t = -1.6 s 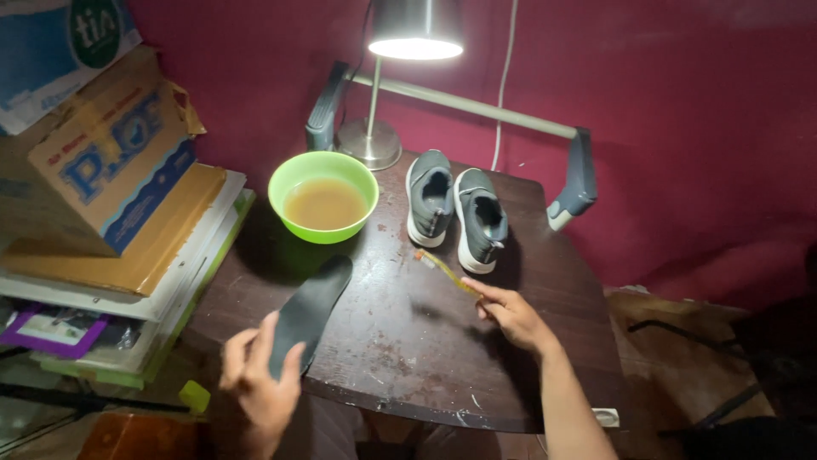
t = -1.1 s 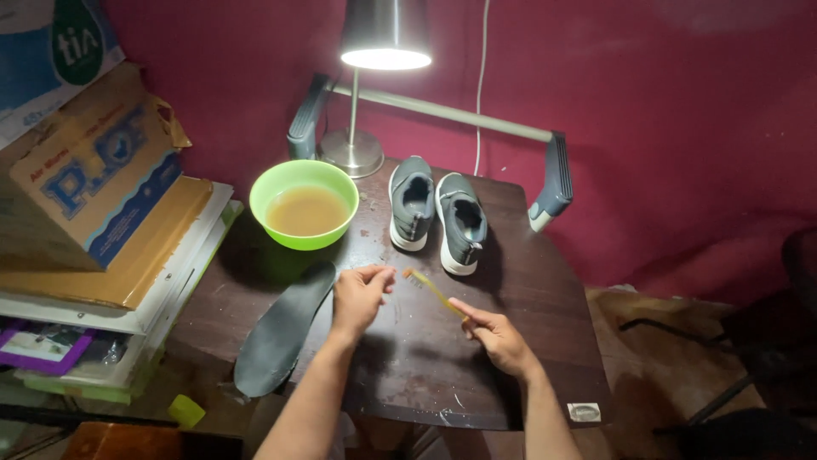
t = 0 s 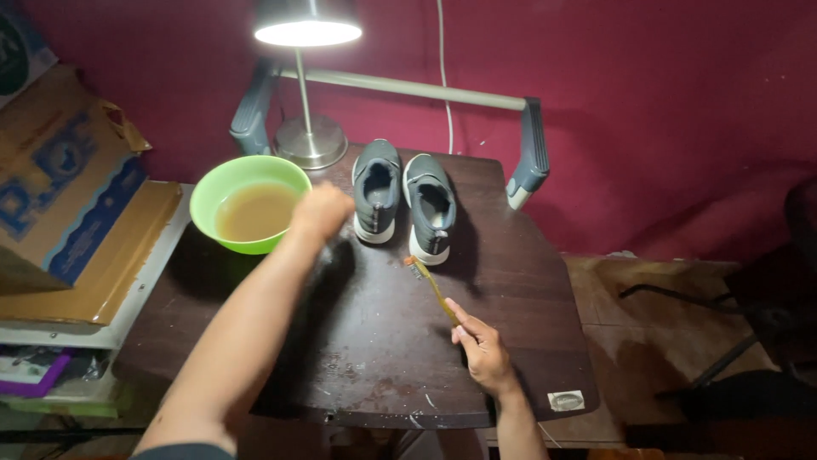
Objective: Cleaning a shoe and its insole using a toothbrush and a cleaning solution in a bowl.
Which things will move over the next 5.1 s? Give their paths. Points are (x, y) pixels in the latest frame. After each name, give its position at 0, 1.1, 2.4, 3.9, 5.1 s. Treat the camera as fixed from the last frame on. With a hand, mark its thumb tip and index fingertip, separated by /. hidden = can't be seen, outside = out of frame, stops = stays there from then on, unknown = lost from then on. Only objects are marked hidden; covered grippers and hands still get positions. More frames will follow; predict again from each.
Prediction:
yellow toothbrush: (440, 299) (286, 371) (357, 368) (355, 391) (351, 358)
dark gray and blue insole: hidden (239, 344) (325, 347) (329, 349) (332, 348)
left hand: (336, 213)/(338, 214) (183, 403)/(211, 422) (270, 390)/(281, 423) (276, 393)/(276, 429) (280, 393)/(277, 430)
right hand: (459, 328)/(450, 300) (327, 426)/(299, 378) (402, 415)/(363, 375) (418, 425)/(373, 380) (402, 386)/(382, 354)

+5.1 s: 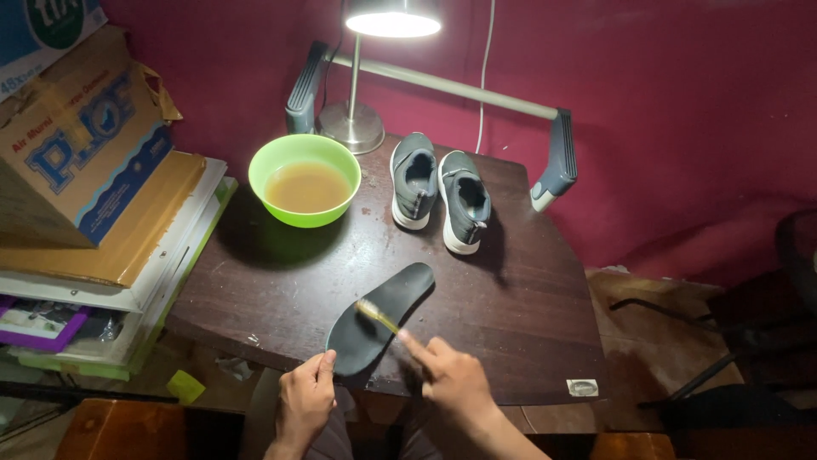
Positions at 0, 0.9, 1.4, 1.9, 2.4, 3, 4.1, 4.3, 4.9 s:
yellow toothbrush: (393, 328) (434, 317) (451, 291) (420, 318) (451, 348) (344, 353) (458, 311) (414, 320) (437, 292)
dark gray and blue insole: (378, 317) (379, 316) (379, 315) (379, 315) (375, 313) (358, 324) stops
left hand: (331, 352)/(325, 386) (329, 350)/(325, 383) (331, 349)/(325, 384) (332, 349)/(328, 382) (338, 380)/(338, 358) (307, 359)/(301, 349) stops
right hand: (440, 358)/(424, 327) (466, 375)/(440, 329) (471, 338)/(447, 297) (468, 345)/(441, 308) (498, 393)/(468, 349) (395, 388)/(366, 346) (478, 356)/(458, 318) (457, 365)/(432, 319) (448, 335)/(428, 304)

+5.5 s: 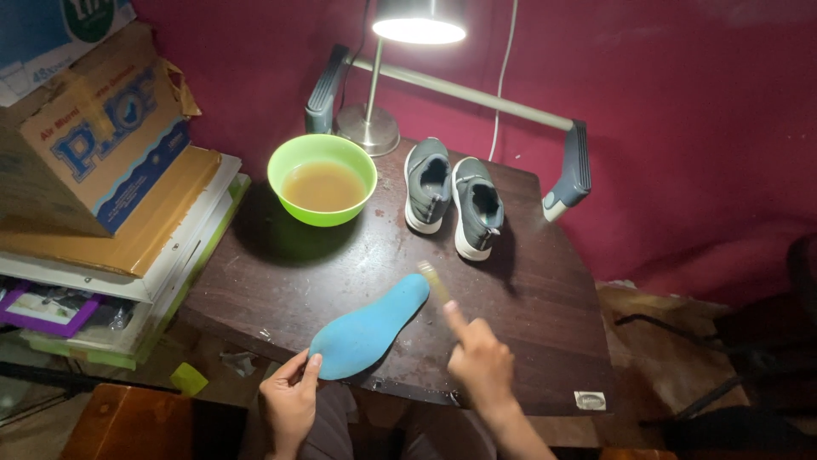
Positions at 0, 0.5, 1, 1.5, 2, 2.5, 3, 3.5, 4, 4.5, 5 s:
yellow toothbrush: (446, 298) (405, 330) (370, 379) (454, 319) (468, 304) (449, 294) (452, 290) (446, 304) (395, 374) (479, 350) (418, 361)
left hand: (317, 356)/(312, 348) (314, 360)/(314, 345) (314, 361)/(317, 344) (314, 360)/(314, 342) (314, 361)/(315, 342) (314, 361)/(314, 343) (315, 360)/(317, 343) (316, 360)/(317, 343) (324, 363)/(319, 342) (329, 380)/(348, 375) (380, 356)/(364, 319)
right hand: (462, 351)/(443, 311) (425, 386)/(400, 341) (428, 412)/(391, 371) (479, 373)/(455, 328) (479, 355)/(460, 314) (464, 342)/(436, 302) (471, 327)/(446, 297) (477, 345)/(452, 304) (443, 414)/(419, 365) (497, 392)/(492, 353) (437, 407)/(432, 370)

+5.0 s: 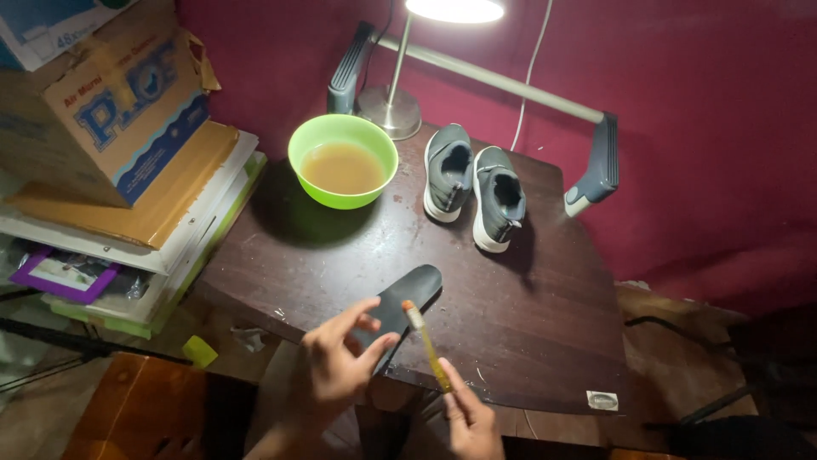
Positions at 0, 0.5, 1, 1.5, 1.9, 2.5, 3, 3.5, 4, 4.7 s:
yellow toothbrush: (430, 350) (444, 339) (426, 335) (473, 294) (467, 304) (437, 309) (463, 278) (479, 270) (385, 350) (466, 295)
dark gray and blue insole: (394, 310) (394, 310) (380, 312) (393, 307) (388, 307) (391, 304) (392, 305) (389, 311) (395, 301) (407, 322)
left hand: (395, 343)/(380, 305) (277, 282)/(268, 292) (340, 359)/(336, 391) (346, 357)/(343, 390) (345, 359)/(345, 391) (344, 356)/(344, 388) (343, 357)/(342, 387) (344, 359)/(343, 389) (348, 360)/(341, 385) (340, 368)/(342, 370)
right hand: (448, 397)/(444, 360) (465, 395)/(454, 349) (457, 391)/(434, 345) (486, 350)/(472, 327) (481, 361)/(466, 319) (482, 360)/(451, 322) (488, 334)/(467, 293) (491, 317)/(477, 279) (434, 383)/(408, 349) (482, 349)/(461, 305)

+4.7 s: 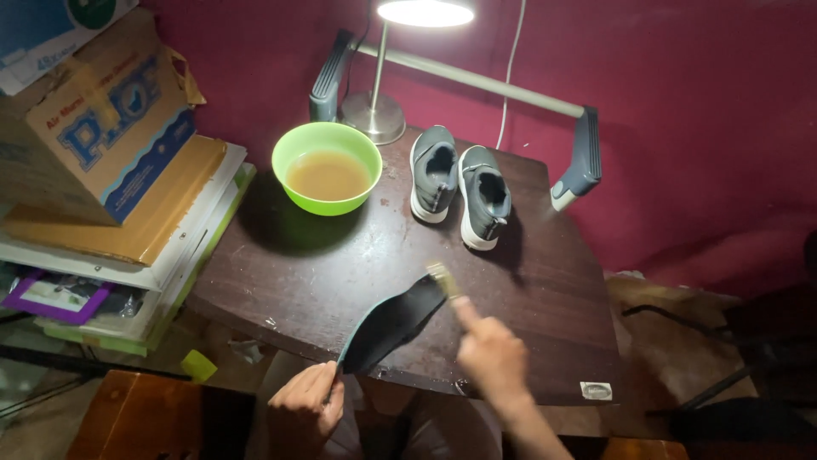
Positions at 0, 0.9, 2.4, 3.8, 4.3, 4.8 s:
yellow toothbrush: (454, 295) (367, 319) (409, 155) (442, 308) (426, 352) (472, 286)
dark gray and blue insole: (391, 325) (386, 324) (370, 319) (387, 327) (380, 310) (386, 325)
left hand: (331, 375)/(333, 376) (348, 379)/(345, 393) (341, 382)/(325, 404) (342, 372)/(359, 373) (330, 379)/(343, 364) (322, 374)/(335, 364)
right hand: (473, 348)/(450, 306) (391, 328)/(386, 320) (412, 183)/(415, 192) (468, 369)/(444, 328) (431, 395)/(441, 353) (484, 339)/(471, 304)

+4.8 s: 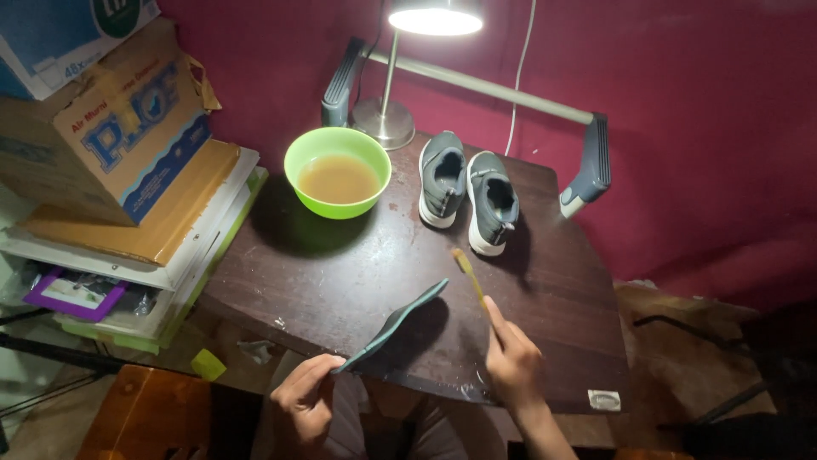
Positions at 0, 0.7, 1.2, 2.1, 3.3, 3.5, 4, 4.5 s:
yellow toothbrush: (479, 289) (563, 306) (565, 316) stops
dark gray and blue insole: (393, 326) (396, 309) (445, 338) (550, 335) (493, 362) (493, 362) (493, 362) (516, 320)
gray sneaker with white sole: (492, 203) (492, 203) (492, 203) (513, 214) (326, 399) (330, 400) (334, 367) (364, 314)
left hand: (330, 374)/(343, 363) (295, 332)/(287, 330) (402, 325)/(413, 321) (509, 213)/(513, 179) (327, 348)/(301, 328) (330, 353)/(305, 331) (354, 367)/(342, 339) (432, 383)/(443, 370)
right hand: (491, 342)/(478, 306) (574, 339)/(570, 309) (438, 392)/(460, 296) (520, 348)/(547, 318) (386, 362)/(380, 308) (397, 346)/(393, 295) (456, 299)/(455, 275) (494, 343)/(516, 293)

